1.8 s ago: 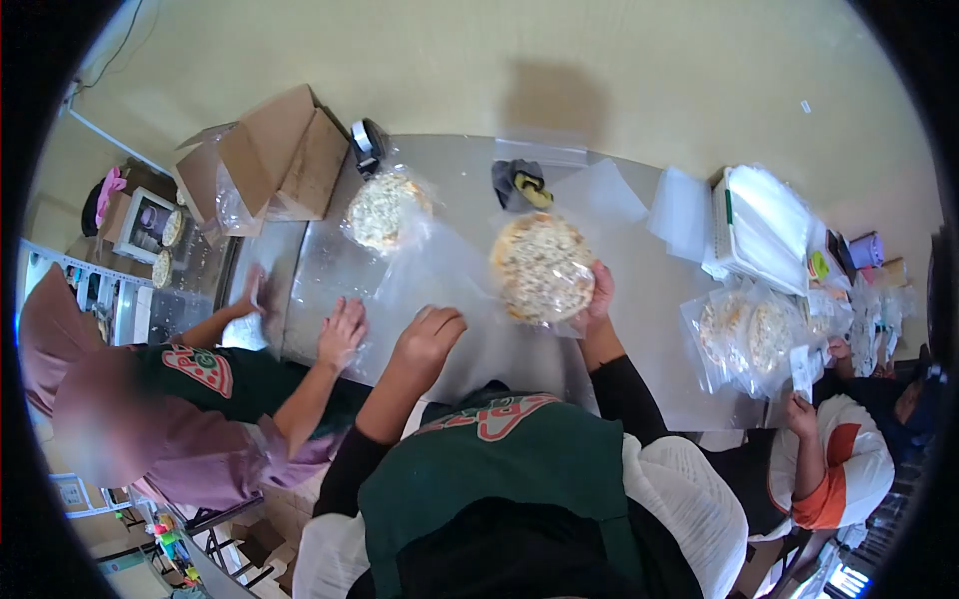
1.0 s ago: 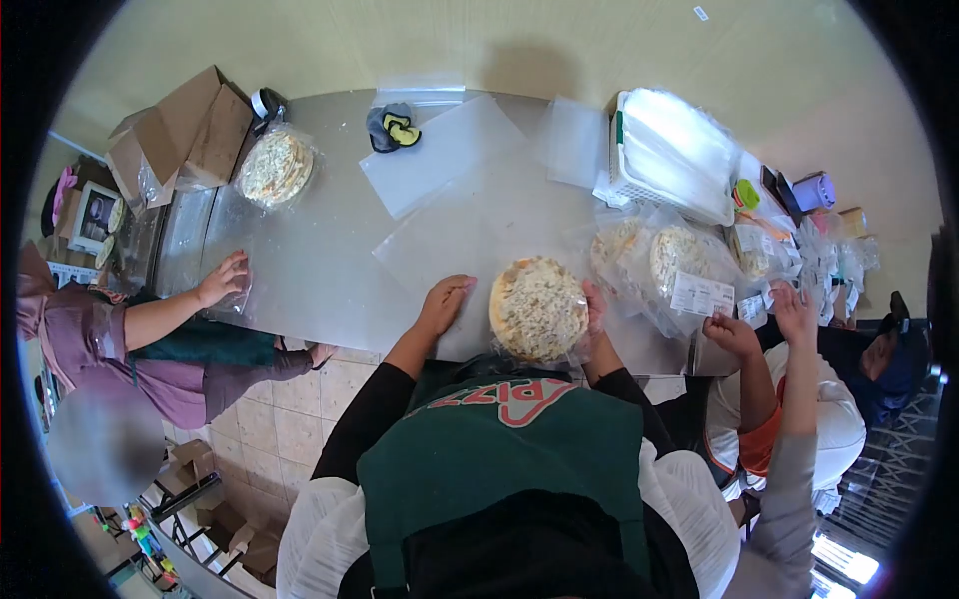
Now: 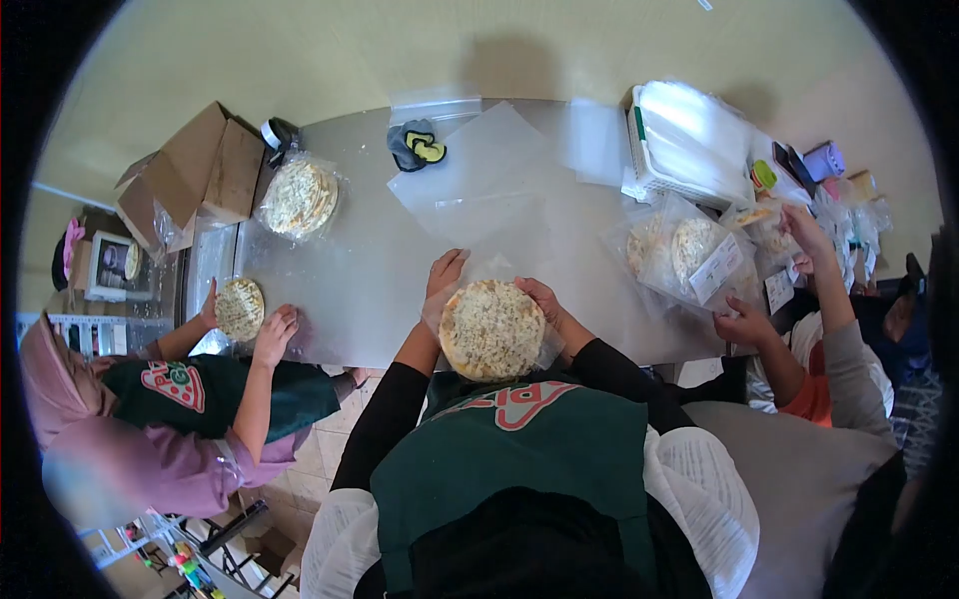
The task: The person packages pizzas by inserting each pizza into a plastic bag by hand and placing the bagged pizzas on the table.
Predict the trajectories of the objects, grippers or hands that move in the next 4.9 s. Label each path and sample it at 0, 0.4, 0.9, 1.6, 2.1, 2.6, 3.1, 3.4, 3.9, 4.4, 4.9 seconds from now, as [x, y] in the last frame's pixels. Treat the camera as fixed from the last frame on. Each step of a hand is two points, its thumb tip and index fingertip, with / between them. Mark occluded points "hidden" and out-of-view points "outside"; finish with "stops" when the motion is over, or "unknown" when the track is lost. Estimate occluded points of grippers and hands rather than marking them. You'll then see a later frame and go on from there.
plastic-wrapped cheese pizza: [491, 329] [488, 330] [519, 306] [522, 281] [522, 280] [513, 270] [511, 274] [504, 270] [497, 246] [475, 222] [475, 232]
large clear plastic bag: [491, 247] [505, 241] [506, 239] [502, 232] [504, 236] [501, 232] [498, 236] [489, 232] [479, 220] [470, 214] [481, 228]
left hand: [470, 278]/[470, 252] [488, 271]/[497, 242] [486, 277]/[495, 249] [483, 301]/[502, 260] [479, 295]/[493, 271] [471, 296]/[481, 284] [467, 296]/[473, 278] [465, 295]/[470, 276] [452, 286]/[458, 267] [446, 281]/[451, 267] [465, 296]/[469, 278]
right hand: [516, 277]/[499, 293] [517, 284]/[498, 296] [565, 292]/[536, 280] [533, 289]/[534, 267] [513, 325]/[520, 303] [480, 317]/[484, 285] [531, 296]/[543, 299] [518, 282]/[521, 279] [506, 261]/[511, 245] [464, 245]/[467, 239] [537, 245]/[544, 240]

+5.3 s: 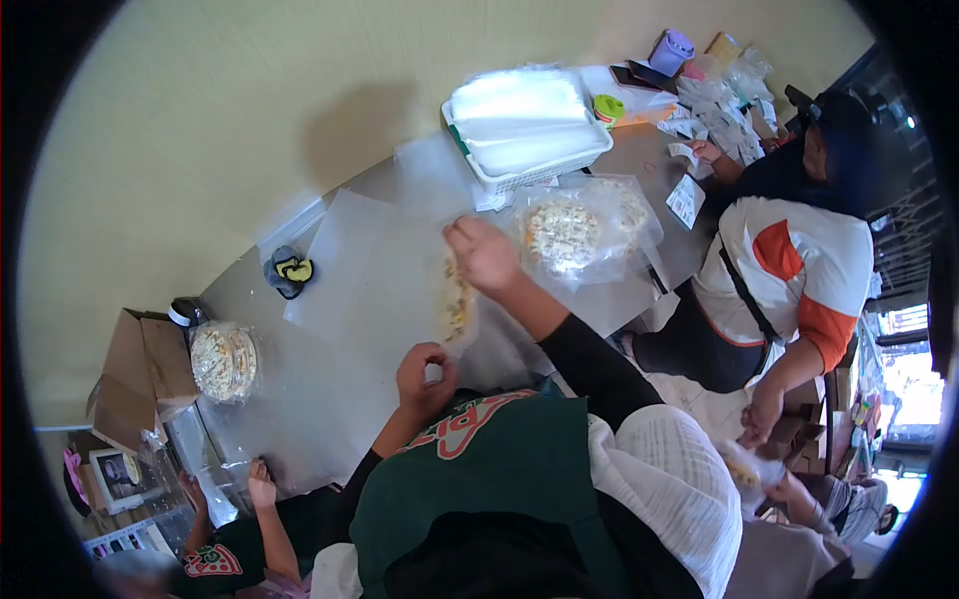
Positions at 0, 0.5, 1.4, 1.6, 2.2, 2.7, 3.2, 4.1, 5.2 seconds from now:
plastic-wrapped cheese pizza: [454, 297] [575, 230] stops
large clear plastic bag: [450, 292] [574, 233] [585, 226] stops
large clear plastic bag: hidden hidden hidden [395, 222] [405, 257] [447, 321] [421, 325] [392, 232] [409, 309]
narrow clear plastic bags: [433, 175] [433, 175] [433, 175] [433, 175] [433, 175] [433, 175] [433, 175] [452, 152] [455, 273]
left hand: [447, 359]/[442, 350] [516, 321]/[518, 311] [436, 235]/[416, 235] [438, 214]/[408, 211] [436, 303]/[437, 293] [454, 399]/[453, 391] [388, 363]/[362, 369] [397, 286]/[388, 280] [391, 333]/[387, 330]
right hand: [461, 248]/[453, 235] [642, 201]/[636, 186] [660, 196]/[658, 180] [663, 192]/[665, 175] [527, 243]/[513, 251] [486, 286]/[479, 284] [467, 276]/[470, 278] [498, 176]/[494, 156] [464, 318]/[454, 306]

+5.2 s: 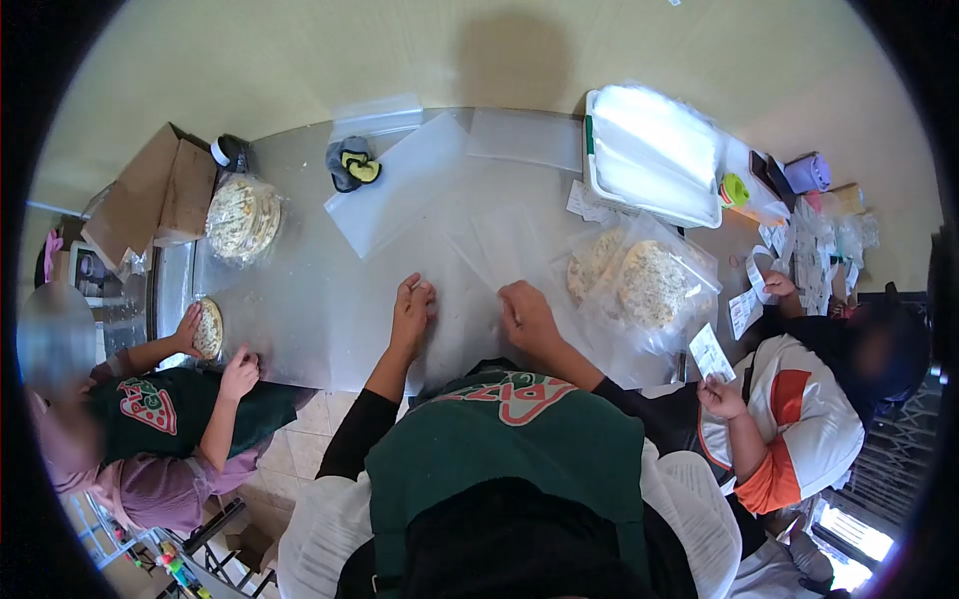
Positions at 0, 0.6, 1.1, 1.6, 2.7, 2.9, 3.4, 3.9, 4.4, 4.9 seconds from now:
plastic-wrapped cheese pizza: [207, 329] [207, 329] [207, 329] [207, 329] [315, 297] [312, 294] [330, 297] [461, 330] [528, 322] [472, 336]
large clear plastic bag: [457, 270] [459, 285] [443, 310] [414, 331] [199, 312] [217, 283] [233, 302] [342, 242] [429, 278] [461, 272]
left hand: [427, 283]/[423, 275] [451, 304]/[454, 303] [447, 364]/[444, 365] [450, 376]/[441, 347] [214, 345]/[210, 353] [239, 297]/[244, 304] [268, 299]/[279, 299] [366, 289]/[364, 278] [421, 304]/[427, 289] [422, 300]/[412, 277]
right hand: [506, 310]/[503, 293] [509, 316]/[507, 301] [490, 319]/[471, 310] [473, 347]/[464, 346] [317, 304]/[331, 306] [308, 301]/[324, 300] [330, 289]/[322, 281] [515, 324]/[487, 308] [580, 307]/[550, 293] [506, 296]/[479, 304]

